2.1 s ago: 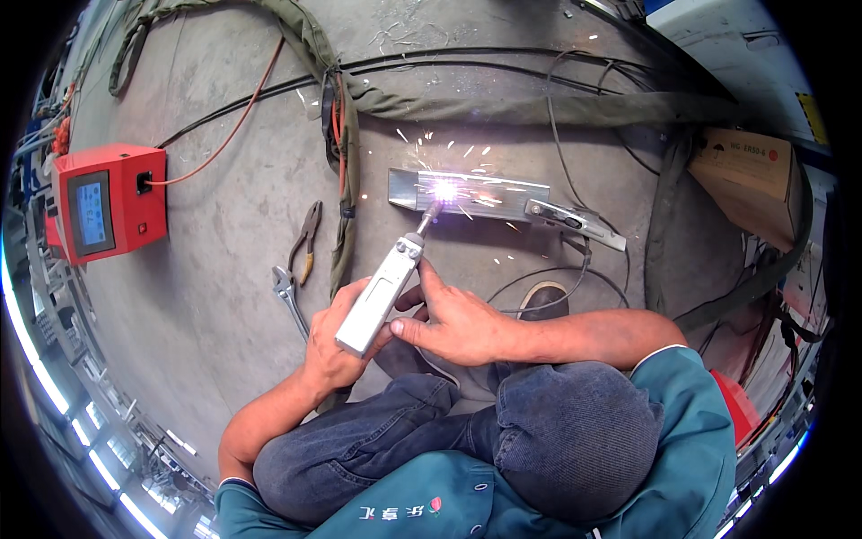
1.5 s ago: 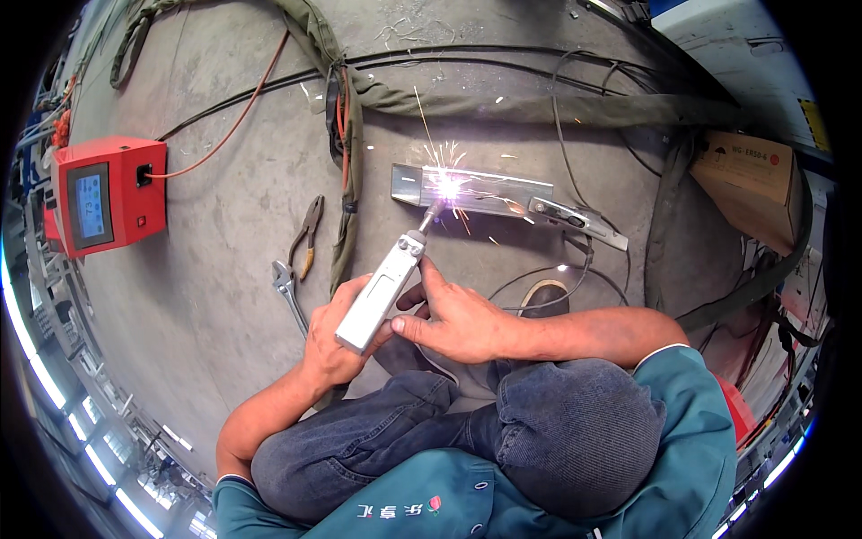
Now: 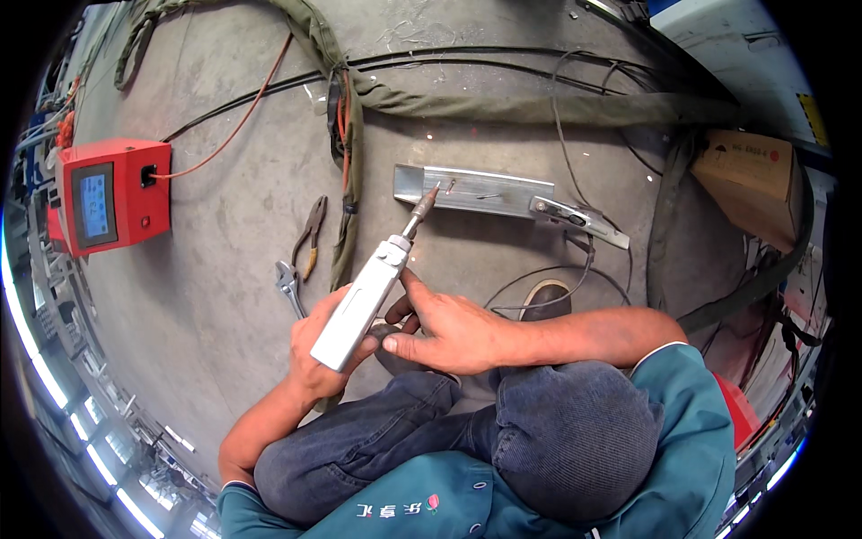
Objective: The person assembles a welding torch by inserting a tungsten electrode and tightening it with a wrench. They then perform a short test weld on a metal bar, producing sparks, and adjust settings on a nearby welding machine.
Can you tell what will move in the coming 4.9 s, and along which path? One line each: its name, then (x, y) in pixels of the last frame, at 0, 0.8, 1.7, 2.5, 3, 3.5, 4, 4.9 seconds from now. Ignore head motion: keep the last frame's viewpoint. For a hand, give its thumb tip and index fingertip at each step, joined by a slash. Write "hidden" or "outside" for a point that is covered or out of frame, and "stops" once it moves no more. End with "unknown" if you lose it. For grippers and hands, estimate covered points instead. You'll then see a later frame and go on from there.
silver handheld welding torch: (364, 299) (379, 284) (380, 281) (377, 285) (375, 288) (374, 292) (359, 304) (391, 292)
left hand: (379, 337)/(356, 288) (390, 322)/(372, 272) (388, 318)/(372, 273) (388, 323)/(369, 275) (386, 324)/(368, 277) (383, 325)/(366, 280) (371, 337)/(349, 290) (403, 332)/(382, 281)
right hand: (391, 341)/(399, 265) (385, 335)/(391, 287) (383, 334)/(391, 281) (382, 338)/(389, 287) (382, 342)/(387, 290) (381, 345)/(387, 296) (379, 353)/(380, 304) (404, 380)/(404, 337)

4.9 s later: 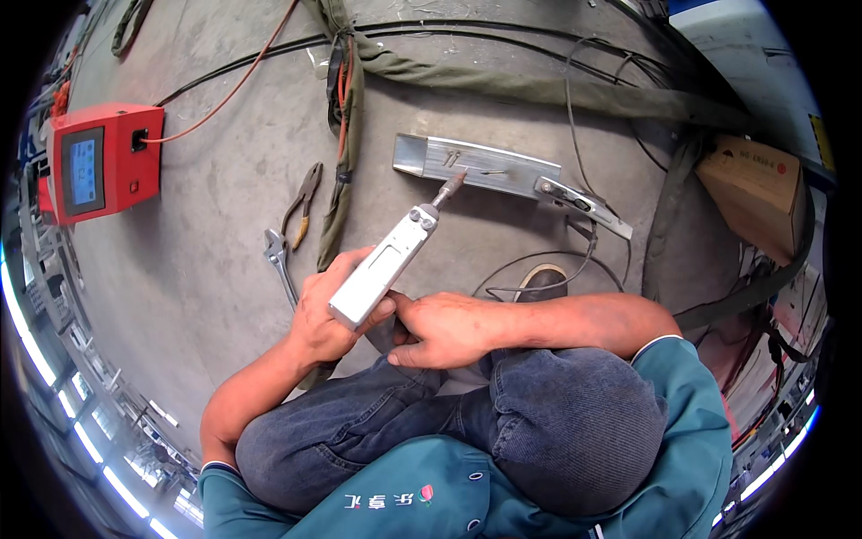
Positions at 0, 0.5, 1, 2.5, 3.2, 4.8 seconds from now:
silver handheld welding torch: (385, 264) (388, 261) (392, 260) (384, 272) (323, 273) (309, 201)
left hand: (396, 307)/(376, 252) (401, 301)/(382, 249) (405, 300)/(384, 248) (394, 309)/(374, 259) (335, 326)/(315, 267) (325, 229)/(298, 197)
right hand: (395, 359)/(396, 313) (394, 355)/(398, 316) (395, 356)/(406, 329) (394, 358)/(398, 324) (399, 368)/(378, 311) (462, 295)/(451, 248)

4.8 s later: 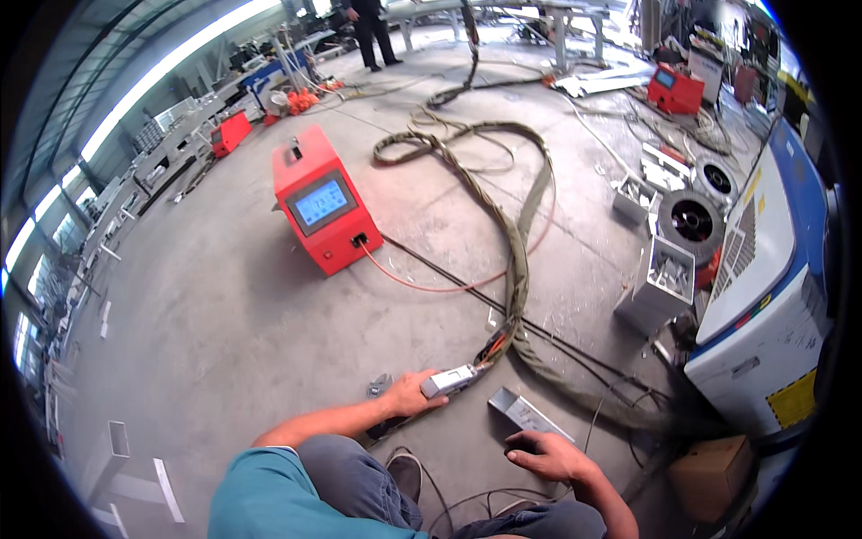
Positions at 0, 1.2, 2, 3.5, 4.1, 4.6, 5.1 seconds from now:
silver handheld welding torch: (450, 381) (467, 375) (464, 378) (528, 356) (442, 402) (479, 441) (481, 438)
left hand: (448, 399)/(443, 375) (462, 395)/(456, 377) (463, 396)/(456, 378) (525, 386)/(528, 349) (454, 425)/(454, 400) (484, 456)/(487, 427) (488, 453)/(488, 427)
right hand: (511, 457)/(512, 442) (462, 509)/(460, 470) (463, 501)/(461, 462) (394, 414)/(390, 396) (370, 447)/(393, 449) (363, 473)/(383, 466) (376, 464)/(379, 465)

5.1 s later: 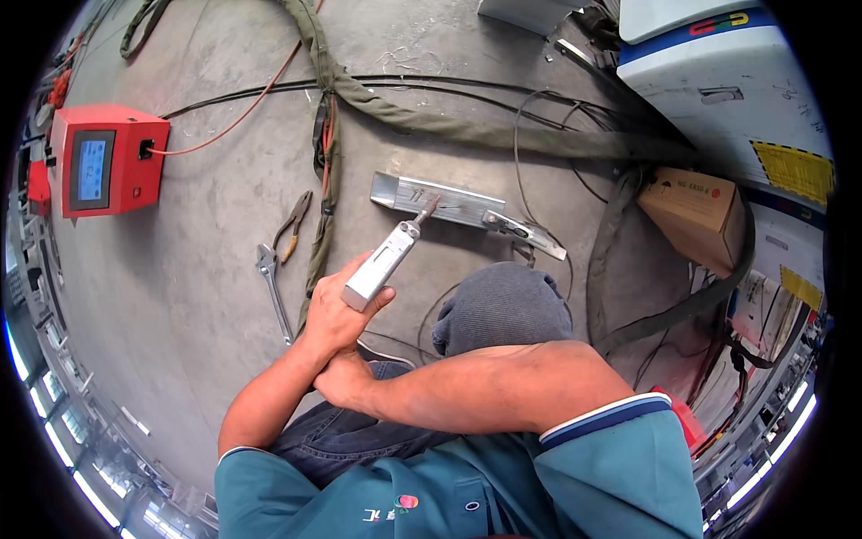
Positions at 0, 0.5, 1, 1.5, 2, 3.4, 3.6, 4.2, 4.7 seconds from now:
right hand: (311, 367)/(319, 354) (314, 372)/(320, 356) (306, 366)/(317, 356) (312, 369)/(320, 362) (310, 369)/(319, 362) (306, 369)/(315, 363) (300, 373)/(308, 365) outside unknown

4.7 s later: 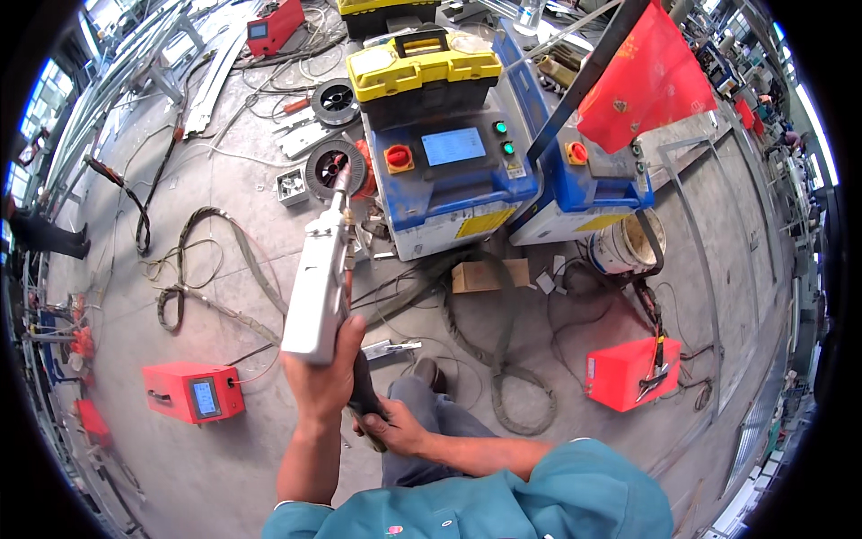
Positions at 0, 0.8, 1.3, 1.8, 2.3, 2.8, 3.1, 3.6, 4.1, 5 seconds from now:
silver handheld welding torch: (318, 283) (418, 239) (437, 258) (440, 277) (434, 295) (431, 297) (429, 288) (415, 236) (401, 235) (405, 239)
left hand: (358, 320)/(334, 287) (432, 228)/(400, 212) (449, 233)/(416, 212) (449, 250)/(418, 233) (440, 267)/(412, 254) (440, 272)/(409, 259) (441, 263)/(412, 248) (434, 241)/(402, 233) (424, 239)/(392, 233) (427, 242)/(395, 234)
right hand: (362, 422)/(350, 404) (423, 336)/(416, 341) (449, 347)/(440, 345) (454, 359)/(445, 348) (456, 374)/(445, 369) (454, 376)/(445, 374) (458, 382)/(449, 383) (474, 230)/(485, 251) (551, 75)/(544, 113) (541, 78)/(534, 115)

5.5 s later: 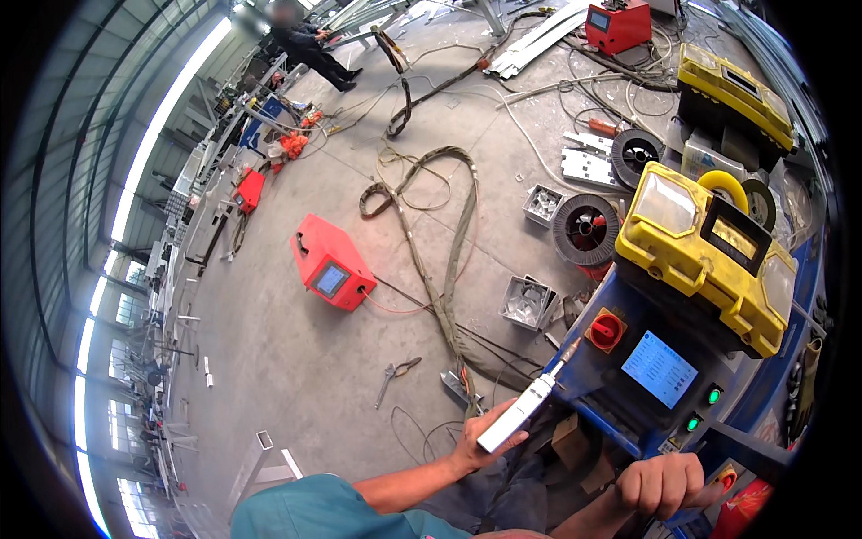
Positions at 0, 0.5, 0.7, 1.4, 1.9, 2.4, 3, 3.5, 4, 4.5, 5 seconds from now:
silver handheld welding torch: (517, 411) (516, 415) (516, 414) (514, 417) (509, 415) (504, 420) (505, 437) (515, 424) (508, 427) stops
left hand: (526, 434)/(517, 399) (524, 436)/(517, 401) (525, 435)/(517, 402) (524, 438)/(515, 405) (516, 437)/(510, 407) (515, 448)/(507, 418) (513, 465)/(503, 440) (521, 453)/(514, 421) stops

